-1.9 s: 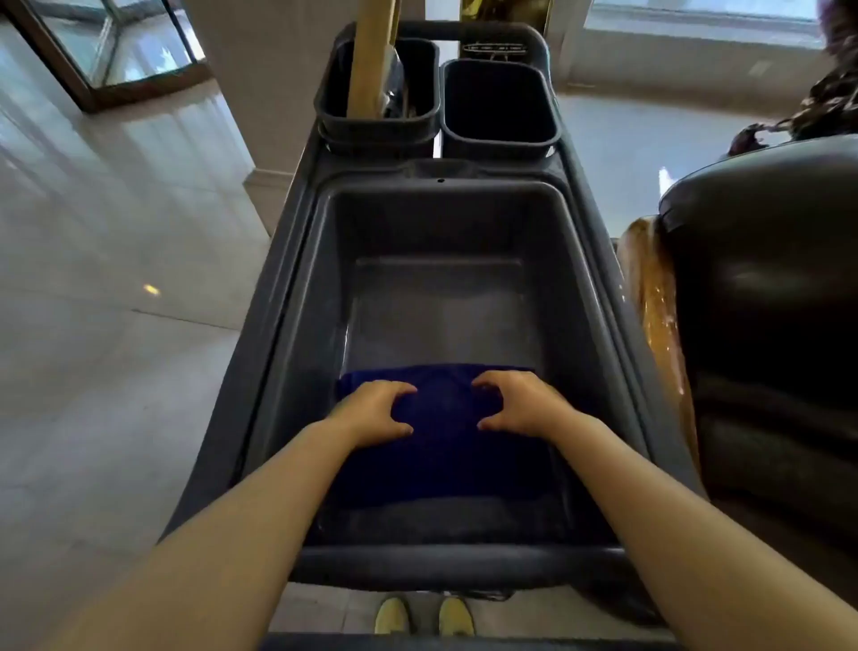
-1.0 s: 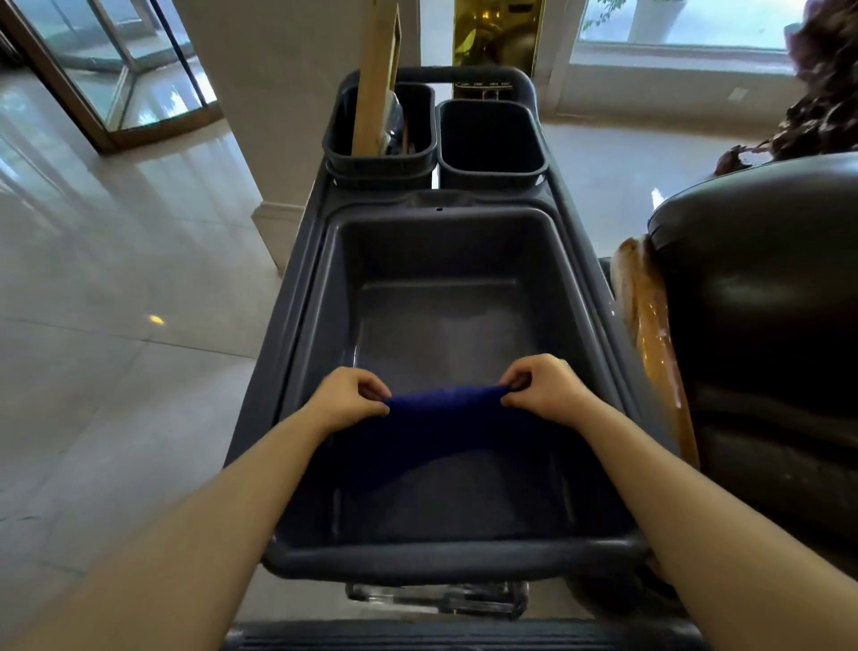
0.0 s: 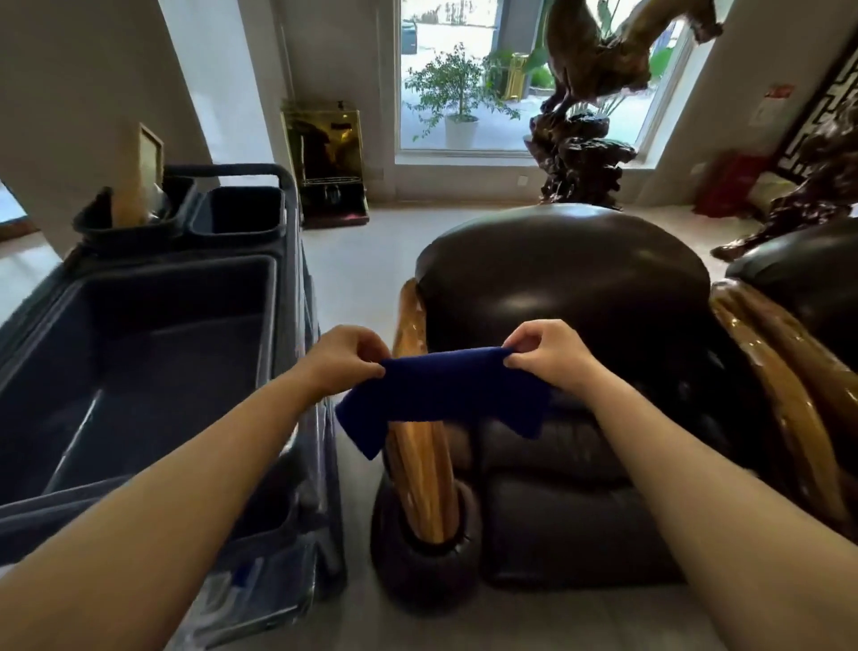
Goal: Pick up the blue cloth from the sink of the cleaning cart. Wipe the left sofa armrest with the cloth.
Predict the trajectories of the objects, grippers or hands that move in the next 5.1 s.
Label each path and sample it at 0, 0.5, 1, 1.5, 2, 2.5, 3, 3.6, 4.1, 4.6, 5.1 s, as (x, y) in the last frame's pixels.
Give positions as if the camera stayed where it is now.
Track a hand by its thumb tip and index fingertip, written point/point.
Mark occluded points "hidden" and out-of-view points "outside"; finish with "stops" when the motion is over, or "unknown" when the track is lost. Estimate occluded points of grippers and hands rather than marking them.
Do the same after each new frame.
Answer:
blue cloth: (445, 388) (458, 428) (434, 444) (429, 430) (417, 400) (415, 353) (413, 350) (412, 340) (413, 330) (429, 326) (441, 349)
left hand: (378, 373)/(390, 365) (406, 434)/(415, 423) (397, 442)/(403, 433) (411, 418)/(403, 394) (414, 405)/(404, 385) (411, 354)/(395, 332) (406, 346)/(389, 328) (408, 338)/(396, 317) (410, 327)/(400, 309) (425, 324)/(424, 306) (436, 341)/(439, 337)
right hand: (505, 363)/(503, 356) (498, 420)/(495, 411) (462, 433)/(461, 423) (448, 408)/(457, 389) (421, 390)/(435, 370) (420, 342)/(438, 327) (417, 339)/(435, 332) (408, 328)/(432, 322) (417, 317)/(427, 318) (439, 318)/(445, 321) (447, 342)/(460, 330)

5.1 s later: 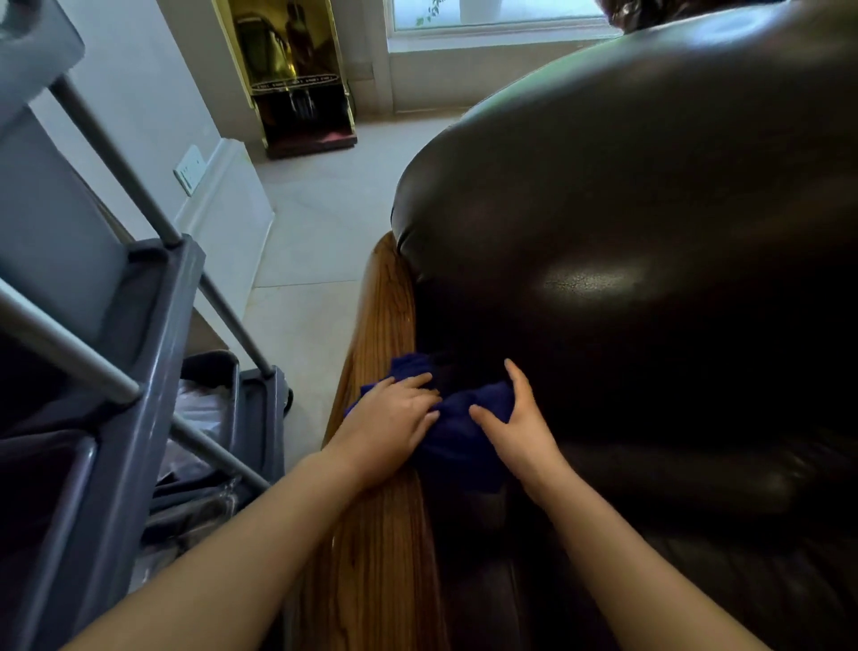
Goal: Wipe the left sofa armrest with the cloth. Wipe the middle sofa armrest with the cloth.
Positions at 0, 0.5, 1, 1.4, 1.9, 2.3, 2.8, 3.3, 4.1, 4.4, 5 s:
blue cloth: (449, 423) (432, 406) hidden hidden hidden hidden hidden hidden outside outside outside
left hand: (437, 406)/(445, 386) (365, 356)/(381, 347) unknown
right hand: (466, 404)/(496, 361) (489, 401)/(466, 356) unknown

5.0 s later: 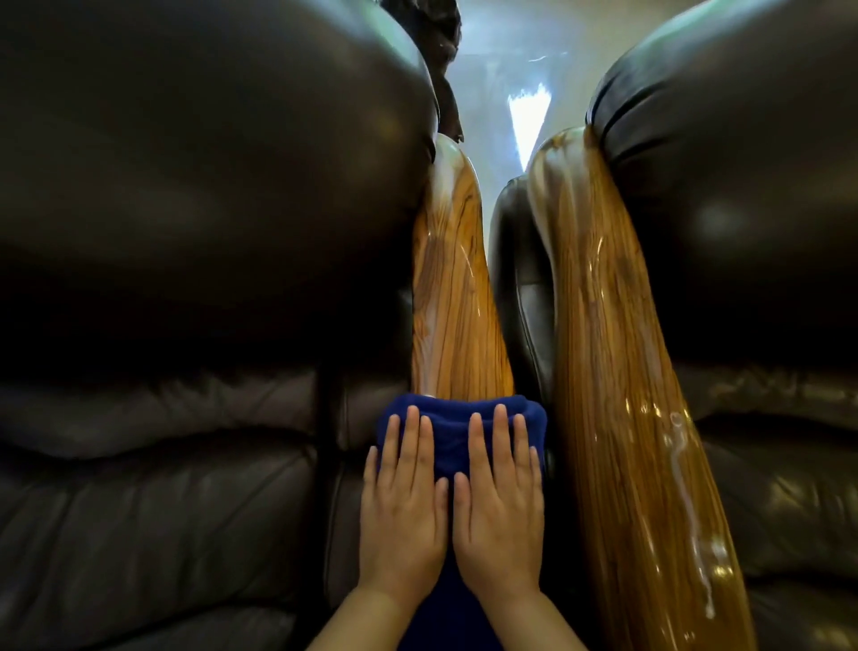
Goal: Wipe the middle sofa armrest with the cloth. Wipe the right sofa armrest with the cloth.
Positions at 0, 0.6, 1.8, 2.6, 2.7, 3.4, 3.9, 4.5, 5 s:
blue cloth: (452, 503) (457, 360) (457, 310) (448, 307) (449, 311) (547, 406) outside outside outside
left hand: (440, 477)/(419, 418) (447, 306)/(429, 258) (433, 255)/(462, 198) (428, 262)/(473, 231) (431, 266)/(477, 241) (481, 353)/(509, 336) outside outside outside/(709, 637)
right hand: (458, 474)/(479, 415) (466, 299)/(485, 255) (462, 285)/(479, 228) (464, 304)/(468, 261) (470, 315)/(468, 283) (637, 379)/(632, 361) outside outside outside/(801, 640)

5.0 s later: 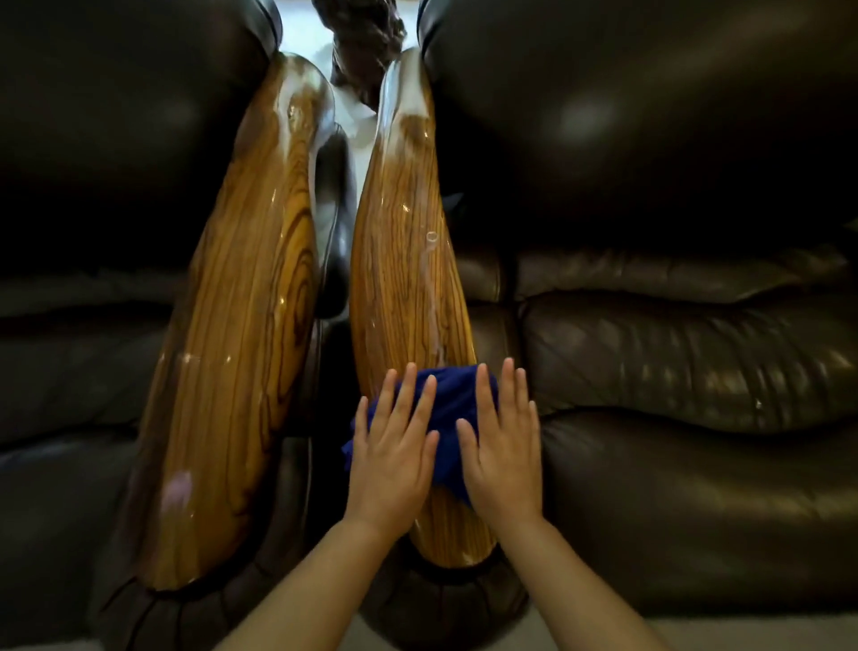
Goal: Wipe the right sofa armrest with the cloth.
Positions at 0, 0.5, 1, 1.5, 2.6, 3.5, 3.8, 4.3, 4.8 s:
blue cloth: (446, 430) (412, 287) (407, 183) (407, 134) (406, 111) (424, 178) (432, 145) hidden hidden
left hand: (431, 429)/(424, 376) (401, 276)/(388, 230) (402, 178)/(392, 127) (404, 122)/(389, 83) (402, 97)/(411, 65) (417, 158)/(423, 157) (423, 123)/(430, 117) unknown
right hand: (460, 418)/(487, 364) (423, 274)/(448, 234) (416, 173)/(443, 142) (412, 117)/(436, 89) (409, 105)/(421, 77) (428, 164)/(425, 161) (443, 128)/(443, 118) unknown

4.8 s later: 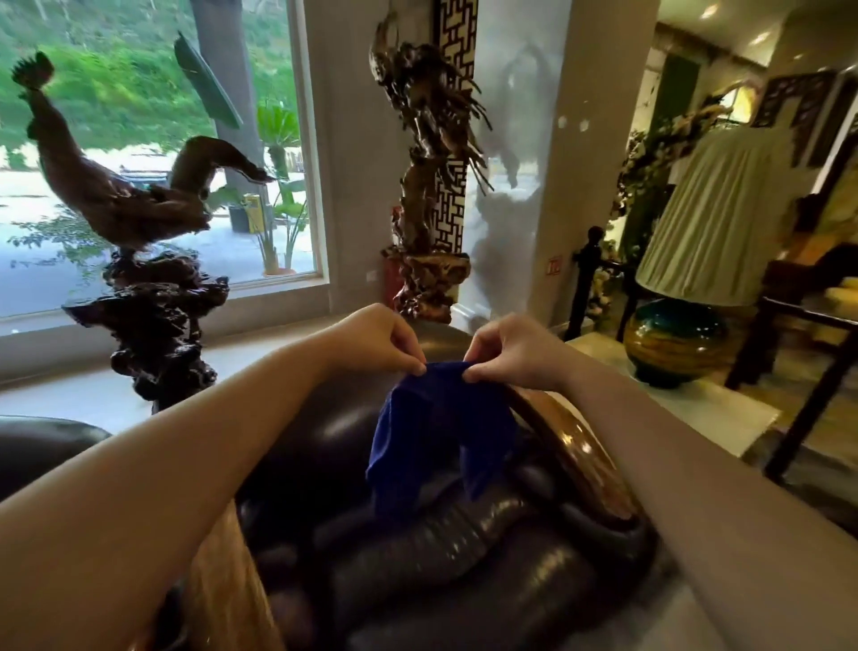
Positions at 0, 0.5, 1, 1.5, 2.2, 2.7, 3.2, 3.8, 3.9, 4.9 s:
blue cloth: (440, 419) (719, 405) (715, 358) (659, 347) (642, 419) (615, 474) (600, 462) (560, 413) (551, 404) (516, 378)
left hand: (423, 368)/(427, 368) (680, 382)/(689, 380) (690, 346)/(696, 345) (638, 343)/(636, 343) (625, 420)/(629, 416) (602, 464)/(595, 458) (597, 467)/(582, 450) (556, 411)/(543, 399) (547, 400)/(533, 390) (518, 381)/(509, 366)
right hand: (462, 377)/(460, 371) (719, 378)/(724, 372) (720, 336)/(718, 331) (664, 330)/(663, 328) (640, 410)/(642, 405) (620, 463)/(611, 457) (599, 453)/(597, 437) (556, 403)/(554, 392) (546, 393)/(544, 383) (519, 378)/(511, 367)

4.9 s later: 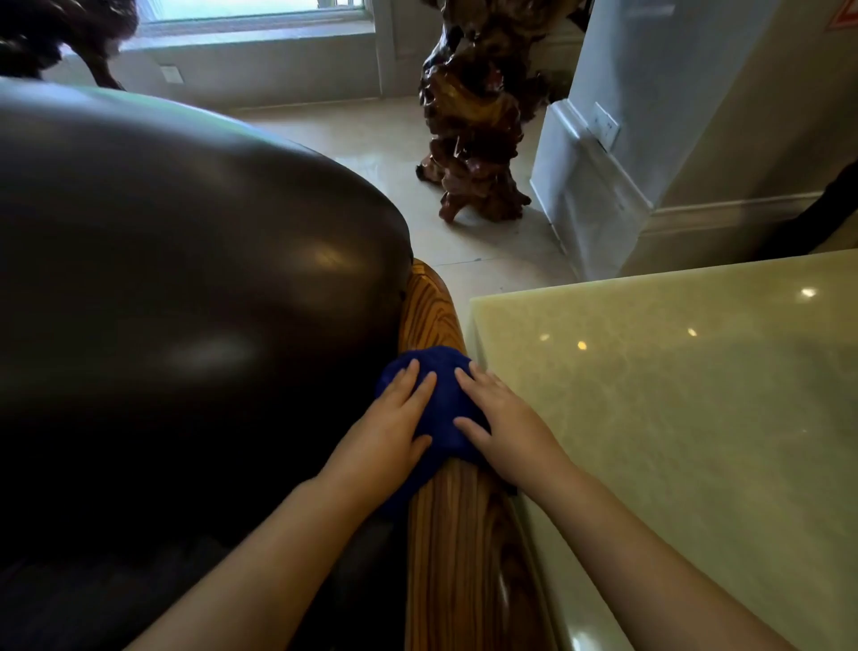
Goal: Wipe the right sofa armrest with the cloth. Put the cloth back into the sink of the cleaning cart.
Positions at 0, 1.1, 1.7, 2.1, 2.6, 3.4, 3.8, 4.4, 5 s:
blue cloth: (440, 409) (460, 465) hidden hidden hidden hidden hidden hidden hidden
left hand: (434, 428)/(433, 358) (447, 472)/(444, 423) unknown
right hand: (451, 413)/(455, 357) (479, 447)/(470, 423) unknown

